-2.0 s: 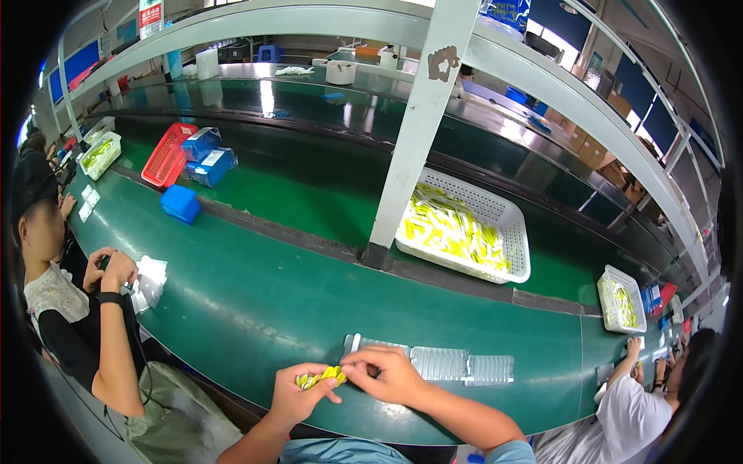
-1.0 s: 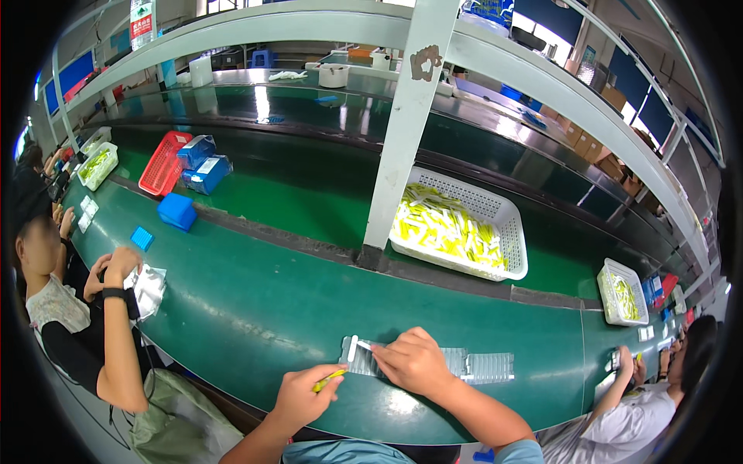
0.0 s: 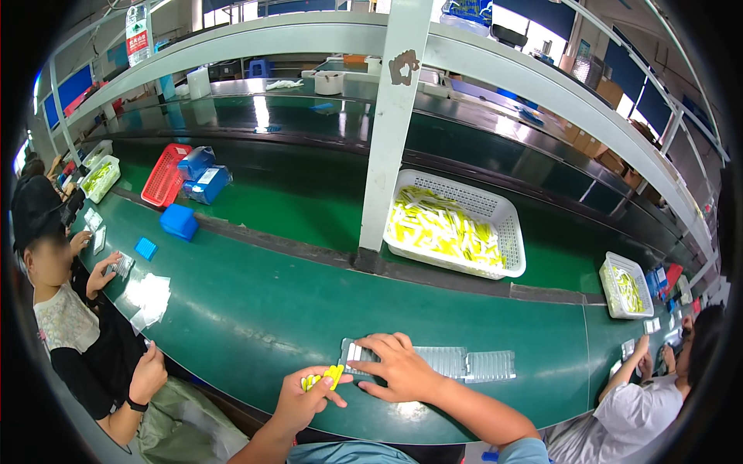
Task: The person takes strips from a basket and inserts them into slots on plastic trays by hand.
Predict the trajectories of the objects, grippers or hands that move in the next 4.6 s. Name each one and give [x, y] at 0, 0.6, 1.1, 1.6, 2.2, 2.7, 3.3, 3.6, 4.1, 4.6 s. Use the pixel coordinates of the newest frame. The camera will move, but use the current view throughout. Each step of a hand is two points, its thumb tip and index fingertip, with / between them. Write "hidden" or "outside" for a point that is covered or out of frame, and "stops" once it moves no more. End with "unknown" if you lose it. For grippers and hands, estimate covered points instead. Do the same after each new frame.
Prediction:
bunch of yellow and white strips: [322, 378] [319, 381] [321, 382] [321, 387] [321, 385] [321, 385] [320, 385] [338, 389] [337, 393] [339, 396]
left hand: [328, 378]/[337, 372] [330, 382]/[338, 376] [335, 384]/[343, 376] [340, 385]/[352, 378] [339, 383]/[345, 380] unknown
right hand: [364, 381]/[353, 361] [368, 355]/[369, 354] [358, 365]/[358, 346] [374, 356]/[371, 360] [376, 350]/[378, 354] [373, 344]/[380, 349] [369, 381]/[372, 371] [377, 369]/[375, 365] [376, 358]/[375, 334] [373, 369]/[373, 367]

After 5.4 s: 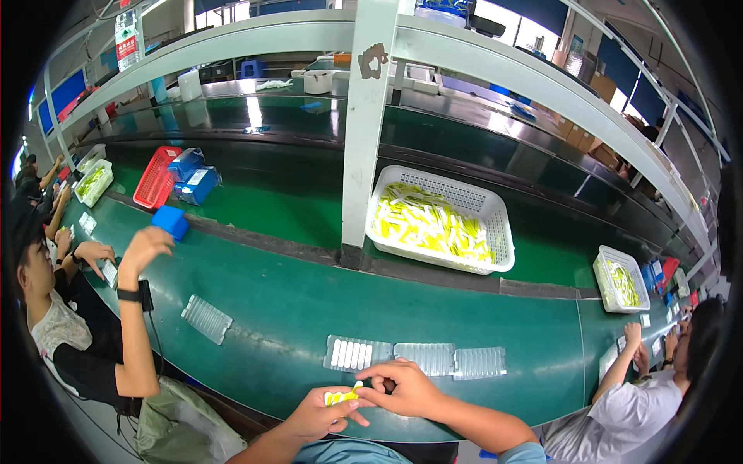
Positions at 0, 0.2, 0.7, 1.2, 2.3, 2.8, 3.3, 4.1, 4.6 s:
right hand: [364, 389]/[362, 378] [386, 356]/[384, 355] [377, 359]/[373, 329] [360, 386]/[359, 375] [370, 393]/[369, 387] [396, 367]/[394, 367] [403, 357]/[400, 340] [364, 403]/[358, 391] [359, 407]/[355, 385]

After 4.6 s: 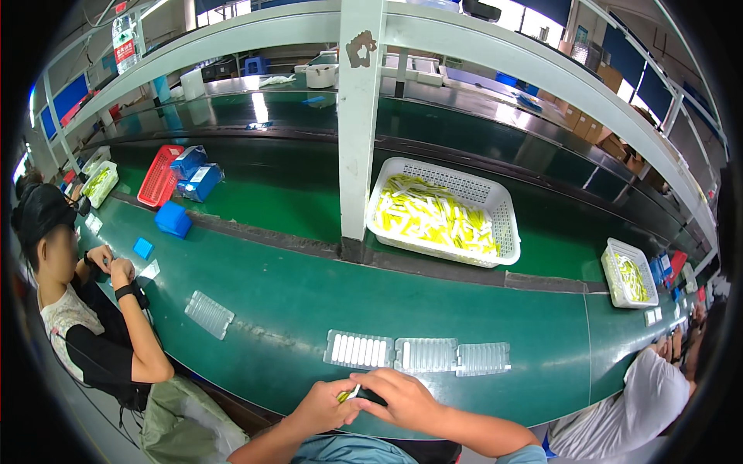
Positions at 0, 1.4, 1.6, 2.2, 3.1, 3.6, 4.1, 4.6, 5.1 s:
left hand: [367, 401]/[369, 381] [377, 435]/[364, 363] [378, 435]/[364, 363] [361, 404]/[366, 399] [368, 411]/[367, 373] [375, 424]/[376, 384] [361, 403]/[370, 396] [363, 395]/[370, 398] [365, 397]/[374, 393]
right hand: [358, 403]/[354, 380] [360, 411]/[368, 401] [363, 413]/[370, 405] [370, 404]/[380, 398] [368, 403]/[373, 394] [366, 412]/[363, 404] [374, 402]/[369, 393] [370, 399]/[363, 384] [376, 396]/[369, 384]

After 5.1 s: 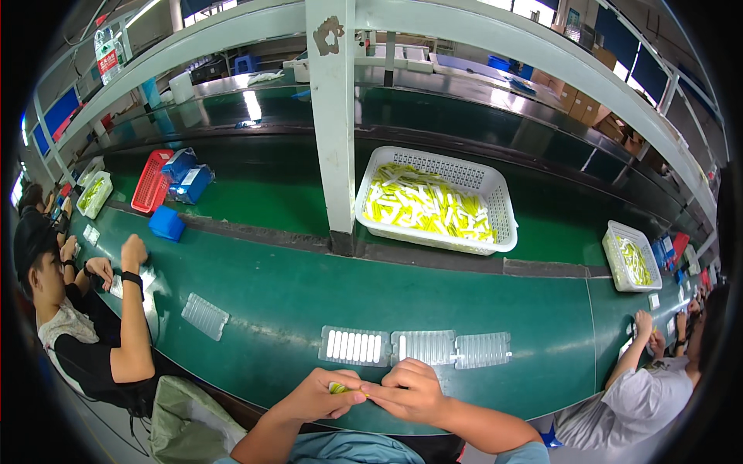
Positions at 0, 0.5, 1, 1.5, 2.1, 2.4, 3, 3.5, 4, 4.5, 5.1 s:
bunch of yellow and white strips: [338, 389] [341, 393] [352, 390] [352, 388] [358, 342] [364, 343] [361, 358] [353, 336] [363, 356] [359, 342] [370, 358]
left hand: [362, 394]/[371, 389] [368, 383]/[372, 370] [367, 382]/[382, 377] [365, 380]/[385, 383] [367, 328]/[383, 325] [368, 328]/[390, 327] [375, 345]/[396, 344] [359, 319]/[377, 318] [375, 338]/[392, 338] [368, 326]/[388, 325] [390, 349]/[409, 352]
right hand: [372, 392]/[364, 381] [374, 380]/[375, 373] [382, 378]/[377, 375] [389, 375]/[383, 365] [415, 372]/[412, 351] [406, 367]/[404, 345] [395, 338]/[395, 327] [397, 346]/[395, 327] [393, 342]/[392, 332] [402, 369]/[405, 359] [442, 331]/[441, 328]

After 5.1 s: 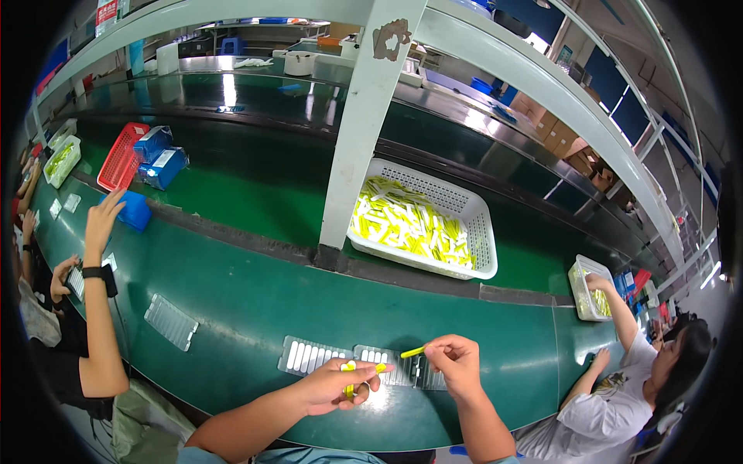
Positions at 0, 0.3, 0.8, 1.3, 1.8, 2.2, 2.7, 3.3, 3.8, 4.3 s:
left hand: [373, 369]/[388, 371] [366, 361]/[380, 362] [370, 364]/[384, 368] [376, 374]/[390, 376] [370, 372]/[383, 373] [375, 379]/[391, 380] [372, 376]/[387, 378] [379, 385]/[392, 385] [376, 380]/[390, 382] [375, 379]/[387, 381]
right hand: [423, 352]/[422, 349] [406, 371]/[403, 367] [399, 365]/[401, 342] [413, 360]/[414, 359] [397, 368]/[394, 345] [388, 383]/[387, 364] [404, 381]/[404, 375] [421, 362]/[423, 359] [410, 391]/[407, 375] [410, 379]/[407, 367]

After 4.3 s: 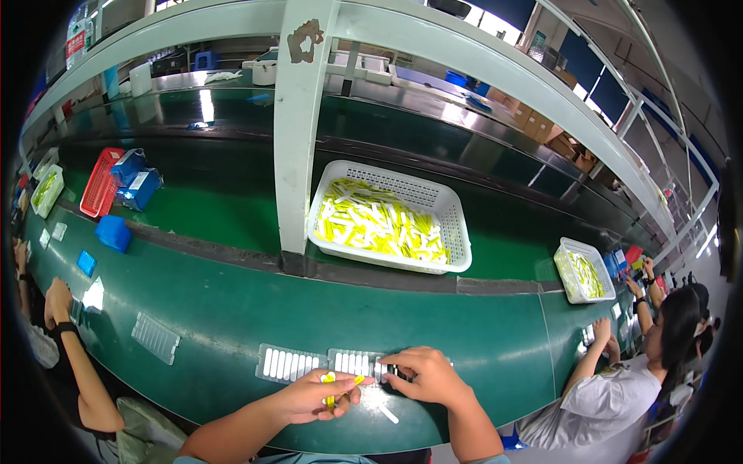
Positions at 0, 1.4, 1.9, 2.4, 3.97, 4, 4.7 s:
bunch of yellow and white strips: [330, 387] [264, 393] [165, 342] [196, 384] [324, 367] [322, 362] [282, 360]
clear slotted plastic tray: [359, 367] [359, 367] [361, 367] [329, 364] [205, 329] stops
clear slotted plastic tray: [154, 339] [154, 339] [155, 333] [180, 363] [332, 362] [330, 361] [322, 358]
left hand: [352, 380]/[368, 381] [265, 393]/[276, 394] [161, 344]/[159, 333] [190, 390]/[189, 375] [329, 373]/[335, 352] [325, 370]/[333, 355] [285, 365]/[308, 357]
right hand: [389, 378]/[385, 366] [373, 387]/[375, 377] [383, 390]/[382, 359] [353, 387]/[351, 363] [367, 384]/[362, 350] [367, 382]/[361, 350] [303, 349]/[300, 341]

